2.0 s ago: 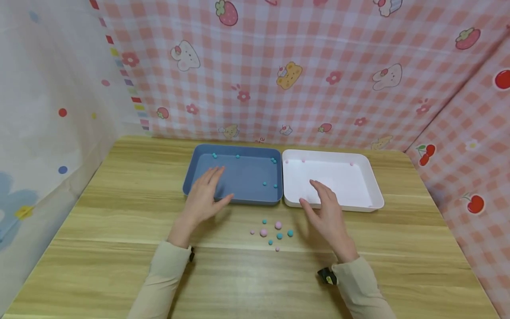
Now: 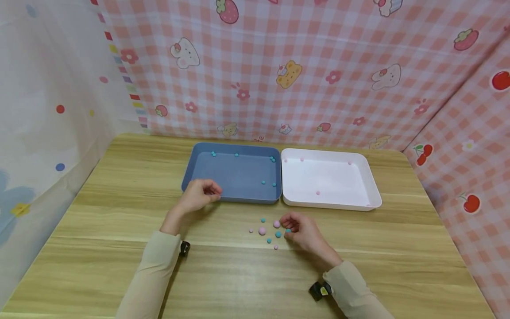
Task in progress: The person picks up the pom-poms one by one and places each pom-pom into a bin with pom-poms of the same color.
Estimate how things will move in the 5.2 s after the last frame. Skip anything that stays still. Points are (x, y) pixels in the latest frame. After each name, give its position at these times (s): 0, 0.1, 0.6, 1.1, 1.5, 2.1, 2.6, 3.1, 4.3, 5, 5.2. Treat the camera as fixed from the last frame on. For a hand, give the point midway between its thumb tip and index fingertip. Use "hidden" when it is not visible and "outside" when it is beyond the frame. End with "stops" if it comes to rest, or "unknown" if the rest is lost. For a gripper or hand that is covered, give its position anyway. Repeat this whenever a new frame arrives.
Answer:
large teal pom-pom: (288, 231) (288, 231) (289, 228) (288, 211) (283, 201) (271, 189) (263, 182) (255, 175) (244, 167) (233, 192) hidden
right hand: (281, 226) (281, 226) (282, 223) (282, 207) (278, 197) (267, 185) (259, 177) (252, 171) (241, 163) (242, 162) (245, 164)

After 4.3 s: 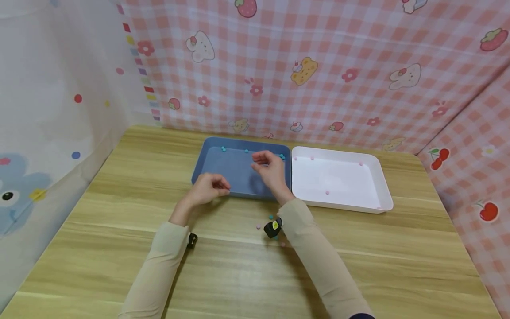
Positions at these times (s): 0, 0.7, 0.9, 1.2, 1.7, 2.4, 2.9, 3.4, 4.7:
large teal pom-pom: (254, 164) (243, 188) hidden hidden hidden hidden hidden hidden hidden
right hand: (251, 160) (253, 159) (256, 160) (263, 167) (273, 184) (282, 209) (282, 223) (281, 228) (280, 222)

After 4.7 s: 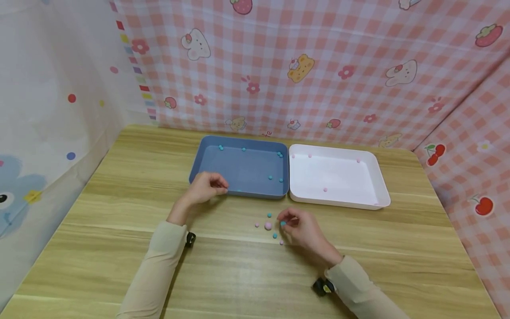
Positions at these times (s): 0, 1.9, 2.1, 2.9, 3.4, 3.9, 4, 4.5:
large teal pom-pom: (283, 223) (271, 186) (269, 182) (262, 170) (259, 166) (250, 182) (250, 182) hidden
right hand: (278, 220) (268, 183) (266, 179) (259, 167) (257, 163) (258, 163) (259, 164) (264, 175)

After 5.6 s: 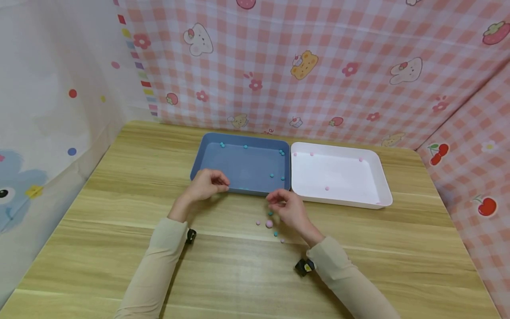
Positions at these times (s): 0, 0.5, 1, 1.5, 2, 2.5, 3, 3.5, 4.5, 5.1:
small teal pom-pom: (270, 213) hidden hidden hidden hidden (267, 205) (264, 190) (262, 179) (259, 167) hidden
right hand: (267, 202) (266, 205) (265, 208) (264, 209) (265, 210) (263, 202) (262, 188) (260, 177) (257, 165) (260, 165)

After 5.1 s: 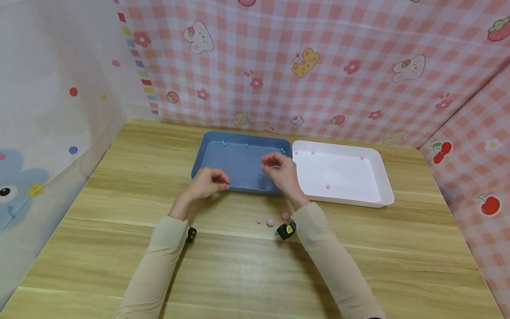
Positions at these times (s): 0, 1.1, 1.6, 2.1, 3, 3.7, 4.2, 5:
small teal pom-pom: (277, 233) (277, 233) hidden hidden (276, 231) (277, 226) (282, 210) (276, 183)
right hand: (261, 164) (274, 206) (272, 222) (271, 226) (272, 227) (273, 222) (279, 206) (273, 179)

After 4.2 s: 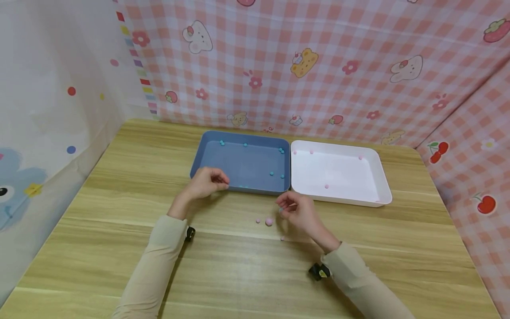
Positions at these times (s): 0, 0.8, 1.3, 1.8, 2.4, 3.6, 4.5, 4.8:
small teal pom-pom: (280, 209) (275, 183) (271, 172) (268, 166) hidden hidden hidden hidden
left hand: (228, 184) (228, 184) (228, 184) (228, 184) (228, 184) (229, 184) (241, 184) (257, 194)
right hand: (278, 205) (272, 178) (268, 169) (266, 164) (268, 162) (309, 183) (347, 186) (345, 187)

